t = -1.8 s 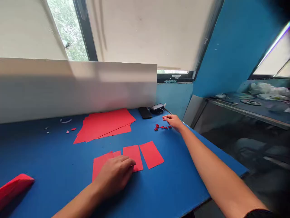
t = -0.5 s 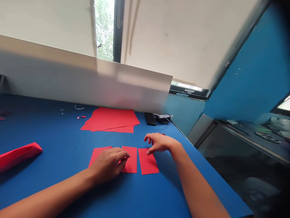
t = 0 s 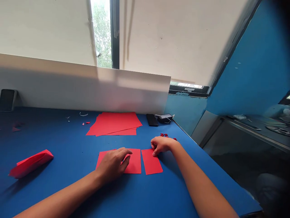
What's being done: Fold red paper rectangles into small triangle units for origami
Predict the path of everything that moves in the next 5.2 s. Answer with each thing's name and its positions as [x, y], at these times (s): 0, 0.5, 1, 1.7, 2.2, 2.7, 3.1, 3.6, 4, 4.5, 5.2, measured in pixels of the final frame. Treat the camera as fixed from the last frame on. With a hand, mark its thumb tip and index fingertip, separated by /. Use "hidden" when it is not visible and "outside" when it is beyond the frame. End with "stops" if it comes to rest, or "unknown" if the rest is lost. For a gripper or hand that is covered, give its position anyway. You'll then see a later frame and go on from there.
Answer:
small red paper rectangle: [152, 162] [140, 148] [126, 150] [126, 150] [127, 147] [126, 148] [125, 146] [164, 128] [165, 132] [126, 150] [124, 149]
small red paper rectangle: [133, 161] [129, 158] [133, 169] stops
left hand: [127, 156]/[131, 155] [132, 156]/[133, 144] [128, 148]/[133, 147] [126, 147]/[127, 139] [125, 144]/[126, 141] [122, 148]/[125, 146] [127, 148]/[126, 141] [124, 146]/[124, 139] [126, 148]/[126, 141] [130, 150]/[129, 144] [128, 152]/[130, 144]
right hand: [154, 158]/[155, 151] [148, 143]/[146, 139] [132, 145]/[130, 141] [135, 141]/[138, 138] [131, 146]/[133, 138] [134, 147]/[133, 146] [135, 145]/[132, 142] [164, 128]/[166, 126] [165, 133]/[167, 131] [132, 149]/[133, 147] [129, 147]/[130, 148]

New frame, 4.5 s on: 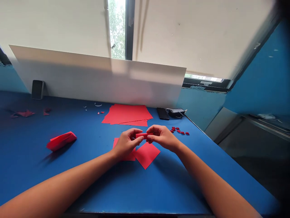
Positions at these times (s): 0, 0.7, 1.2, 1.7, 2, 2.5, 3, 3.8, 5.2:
left hand: [144, 137]/[143, 132] [142, 138]/[144, 132] [143, 139]/[146, 133] [142, 136]/[141, 131] [141, 136]/[142, 133] [142, 134]/[144, 134] [142, 134]/[142, 138] [145, 136]/[146, 137] [142, 135]/[142, 139]
right hand: [147, 136]/[147, 134] [143, 134]/[144, 135] [146, 132]/[145, 133] [145, 133]/[145, 134] [145, 132]/[145, 133] [147, 131]/[147, 124] [146, 132]/[146, 123] [145, 134]/[143, 135] [146, 138]/[142, 134]

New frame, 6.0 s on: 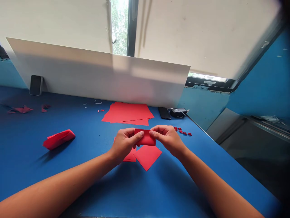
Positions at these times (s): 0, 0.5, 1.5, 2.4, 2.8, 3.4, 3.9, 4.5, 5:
small red paper rectangle: [145, 137] [146, 137] [146, 136] [146, 136] [146, 137] [146, 137] [145, 135] [143, 138] [146, 151]
left hand: [144, 132]/[142, 139] [144, 132]/[142, 140] [144, 132]/[144, 138] [143, 131]/[144, 138] [143, 131]/[144, 138] [143, 132]/[144, 139] [142, 130]/[141, 139] [142, 133]/[140, 139] [147, 145]/[141, 152]
right hand: [151, 132]/[150, 135] [151, 131]/[149, 134] [151, 131]/[149, 132] [150, 131]/[149, 132] [151, 131]/[149, 132] [151, 131]/[149, 132] [151, 131]/[149, 133] [149, 133]/[149, 136] [148, 145]/[148, 148]

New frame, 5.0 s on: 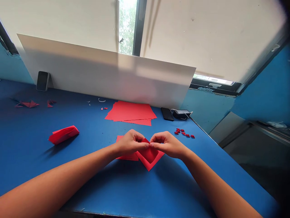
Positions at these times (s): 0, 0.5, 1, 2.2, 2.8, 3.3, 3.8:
small red paper rectangle: [149, 151] [145, 136] [145, 137] [150, 132] [147, 136] [159, 123] [158, 126]
left hand: [150, 145]/[144, 151] [150, 136]/[150, 138] [149, 136]/[150, 137] [140, 125]/[142, 128] [142, 128]/[142, 129] [155, 115]/[153, 118] [159, 125]/[158, 129]
right hand: [151, 145]/[151, 148] [150, 134]/[150, 138] [149, 134]/[149, 138] [154, 130]/[153, 133] [152, 133]/[151, 137] [163, 122]/[161, 125] [162, 126]/[161, 128]

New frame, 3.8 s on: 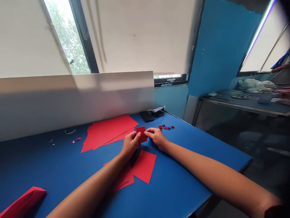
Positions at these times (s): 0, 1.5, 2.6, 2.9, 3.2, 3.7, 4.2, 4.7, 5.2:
small red paper rectangle: [142, 134] [147, 132] [147, 130] [145, 131] [144, 132] [144, 133] [145, 133] [146, 137] [145, 138]
right hand: [145, 133]/[145, 134] [149, 130]/[149, 131] [149, 128]/[149, 130] [148, 129]/[147, 131] [147, 131]/[147, 133] [147, 131]/[147, 134] [147, 131]/[147, 133] [146, 137]/[144, 136] [147, 138]/[145, 138]

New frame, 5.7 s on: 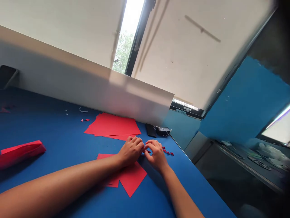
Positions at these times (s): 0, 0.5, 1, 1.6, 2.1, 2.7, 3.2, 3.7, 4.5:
small red paper rectangle: [144, 150] [145, 151] [144, 150] [144, 152] [145, 149] [146, 150] [154, 146] [146, 151] [146, 151]
left hand: [143, 148]/[143, 149] [144, 148]/[144, 150] [143, 148]/[145, 143] [142, 150]/[142, 154] [143, 147]/[143, 151] [144, 148]/[143, 152] stops
right hand: [146, 151]/[145, 151] [147, 150]/[146, 152] [150, 151]/[149, 152] [146, 153]/[145, 153] [148, 151]/[149, 142] [146, 150]/[145, 151] [159, 146]/[155, 146] [148, 150]/[145, 152] [148, 152]/[147, 152]

